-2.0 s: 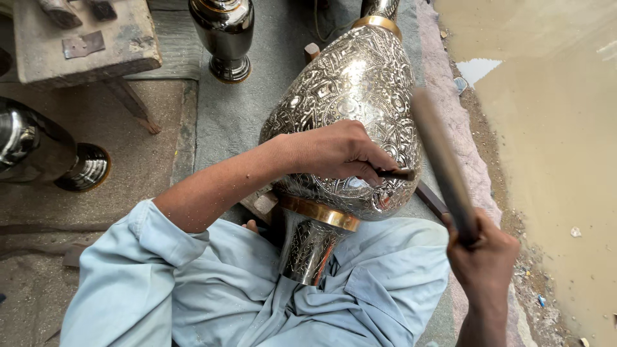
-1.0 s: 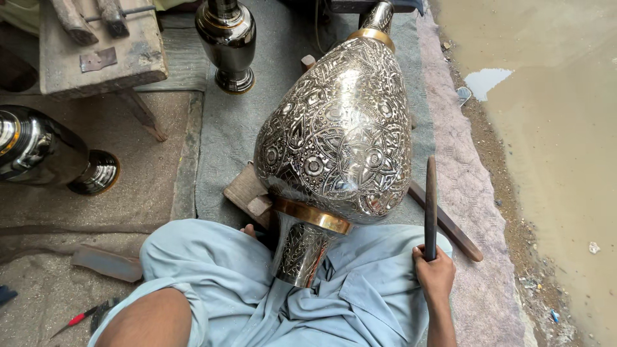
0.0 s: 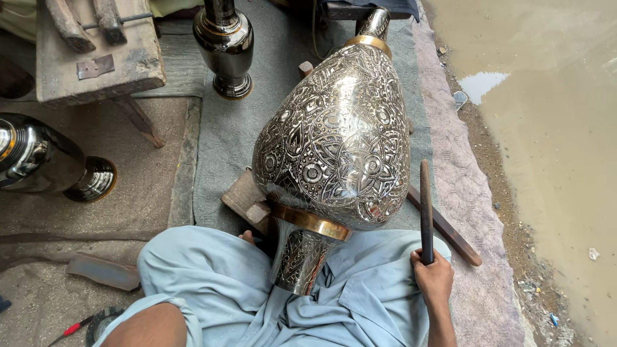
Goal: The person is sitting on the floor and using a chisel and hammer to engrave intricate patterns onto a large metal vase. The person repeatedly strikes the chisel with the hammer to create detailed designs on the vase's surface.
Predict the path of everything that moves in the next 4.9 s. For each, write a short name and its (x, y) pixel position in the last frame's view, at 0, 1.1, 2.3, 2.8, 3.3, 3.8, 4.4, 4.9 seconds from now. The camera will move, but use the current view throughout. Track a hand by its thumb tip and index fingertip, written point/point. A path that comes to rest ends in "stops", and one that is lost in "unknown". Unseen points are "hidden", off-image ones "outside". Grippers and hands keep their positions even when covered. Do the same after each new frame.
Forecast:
large engraved silver vase: (333, 143) (332, 152) (335, 158) (334, 154) (334, 147) stops
flat wooden hammer stick: (426, 213) (385, 260) (385, 260) (385, 260) (385, 260) (389, 279) (449, 244) (583, 216)
small metal chisel: hidden (245, 151) (247, 135) (258, 152) (240, 126) (210, 170) (161, 242) (334, 167)
left hand: (290, 240)/(290, 242) (261, 136)/(270, 140) (263, 124)/(270, 138) (268, 138)/(283, 148) (256, 112)/(256, 116) (167, 248)/(140, 236) (170, 248)/(167, 236) (342, 177)/(337, 165)
right hand: (413, 254)/(416, 255) (427, 186)/(425, 182) (376, 179)/(371, 176) (417, 177)/(416, 173) (406, 184)/(391, 178) (388, 309)/(406, 284) (473, 276)/(466, 258) (489, 244)/(492, 246)

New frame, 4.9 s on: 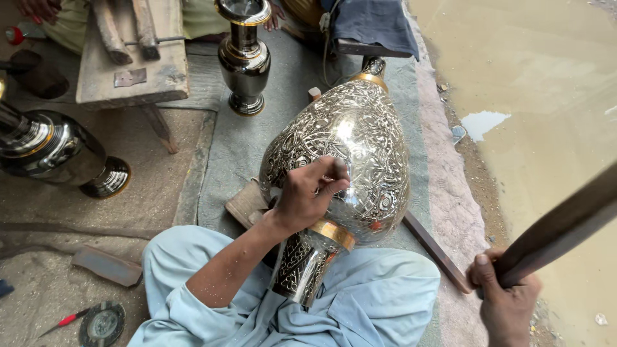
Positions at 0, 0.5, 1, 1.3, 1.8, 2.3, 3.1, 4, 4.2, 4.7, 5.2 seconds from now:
flat wooden hammer stick: (559, 227) (565, 159) (513, 131) (406, 142) (485, 138) (452, 149) (410, 147) (395, 165) (405, 163) (427, 152) (425, 144)
small metal chisel: (339, 170) (357, 169) (362, 166) (361, 168) (365, 168) (365, 171) (364, 174) (363, 179) (365, 177) (366, 169) (366, 169)
left hand: (346, 179)/(343, 168) (361, 185)/(363, 166) (364, 179)/(362, 161) (365, 179)/(362, 163) (365, 180)/(364, 164) (363, 182)/(363, 167) (363, 184)/(363, 173) (363, 185)/(369, 172) (363, 187)/(365, 174) (364, 182)/(370, 163) (364, 185)/(371, 166)
right hand: (479, 257)/(482, 260) (470, 226)/(488, 227) (464, 190)/(465, 177) (485, 192)/(478, 177) (465, 204)/(464, 186) (459, 207)/(461, 194) (452, 201)/(449, 187) (468, 214)/(462, 195) (466, 217)/(460, 191) (482, 203)/(478, 187) (461, 193)/(461, 179)

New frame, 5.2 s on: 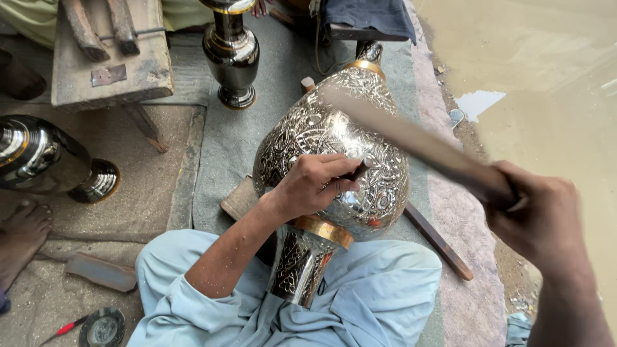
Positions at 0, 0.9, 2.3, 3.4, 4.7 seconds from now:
flat wooden hammer stick: (419, 147) (398, 186) (560, 197) (539, 202) (413, 164)
small metal chisel: (359, 171) (348, 188) (344, 189) (368, 170) (373, 178)
left hand: (358, 187)/(363, 167) (354, 195)/(352, 185) (350, 198)/(345, 183) (366, 186)/(372, 167) (368, 194)/(377, 174)
right hand: (458, 191)/(458, 176) (466, 224)/(464, 207) (454, 210)/(460, 198) (469, 230)/(471, 231) (448, 205)/(452, 190)

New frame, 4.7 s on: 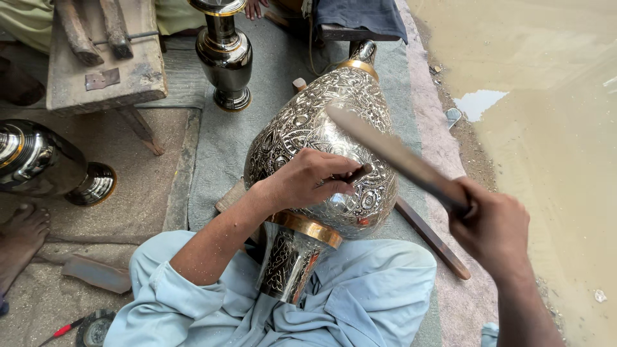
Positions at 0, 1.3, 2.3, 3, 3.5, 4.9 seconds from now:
flat wooden hammer stick: (400, 161) (407, 163) (457, 176) (548, 179) (393, 182) (401, 182)
small metal chisel: (358, 174) (351, 178) (352, 184) (350, 188) (352, 191) (341, 185)
left hand: (353, 190)/(361, 171) (349, 192)/(357, 175) (353, 197)/(353, 182) (352, 199)/(353, 181) (352, 202)/(354, 186) (350, 189)/(348, 181)
right hand: (436, 201)/(439, 186) (457, 210)/(455, 194) (440, 212)/(442, 202) (442, 219)/(442, 209) (456, 228)/(449, 201) (454, 230)/(462, 224)

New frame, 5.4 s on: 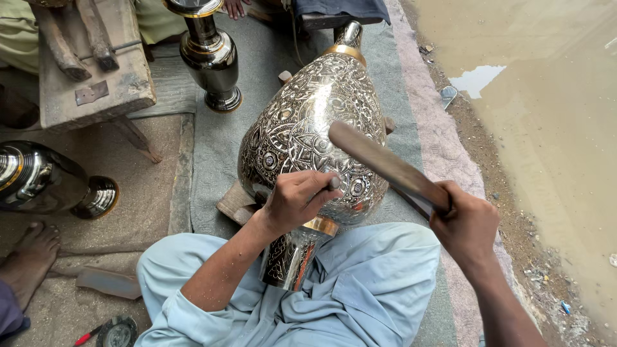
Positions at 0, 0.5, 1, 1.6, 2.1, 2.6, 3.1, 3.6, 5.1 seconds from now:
flat wooden hammer stick: (390, 167) (369, 188) (429, 208) (372, 197) (394, 188) (401, 219) (390, 195) (473, 213) (344, 209)
small metal chisel: (332, 184) (335, 187) (338, 189) (338, 191) (339, 194) (323, 184) (306, 174) (332, 190) hidden
left hand: (341, 192)/(337, 176) (340, 193)/(341, 181) (344, 195)/(340, 184) (340, 198)/(341, 187) (343, 198)/(340, 188) (341, 198)/(340, 190) (323, 177)/(320, 168) (341, 192)/(339, 181) (332, 196)/(334, 183)
right hand: (434, 204)/(433, 188) (439, 216)/(431, 193) (432, 222)/(431, 204) (447, 229)/(438, 200) (428, 216)/(430, 199) (444, 232)/(440, 204) (442, 219)/(441, 210) (445, 217)/(444, 196) (426, 205)/(427, 192)

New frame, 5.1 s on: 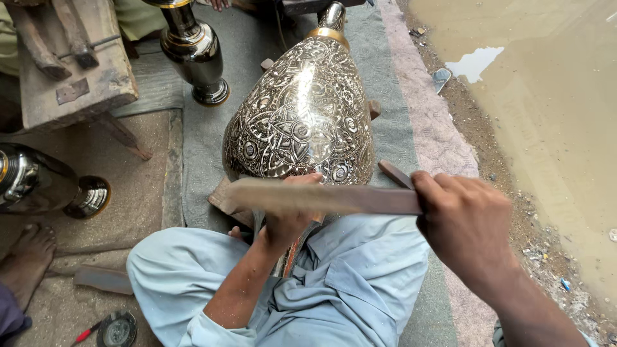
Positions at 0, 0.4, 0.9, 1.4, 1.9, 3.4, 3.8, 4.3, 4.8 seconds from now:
flat wooden hammer stick: (328, 199) (333, 195) (339, 178) (374, 156) (443, 44) (376, 61) (410, 45) (350, 137) (367, 107)
small metal chisel: hidden hidden hidden (277, 153) (291, 151) (288, 151) (289, 153) stops
left hand: (316, 185)/(317, 173) (323, 191)/(316, 178) (293, 182)/(293, 174) (289, 161)/(285, 152) (299, 161)/(297, 148) (296, 165)/(290, 150) (293, 165)/(290, 150) (292, 167)/(291, 153) (294, 171)/(292, 154)
right hand: (410, 191)/(409, 178) (415, 194)/(412, 174) (427, 194)/(424, 185) (407, 192)/(412, 188) (382, 153)/(385, 147) (389, 150)/(382, 136) (373, 151)/(368, 141) (417, 153)/(412, 150) (381, 149)/(374, 130)

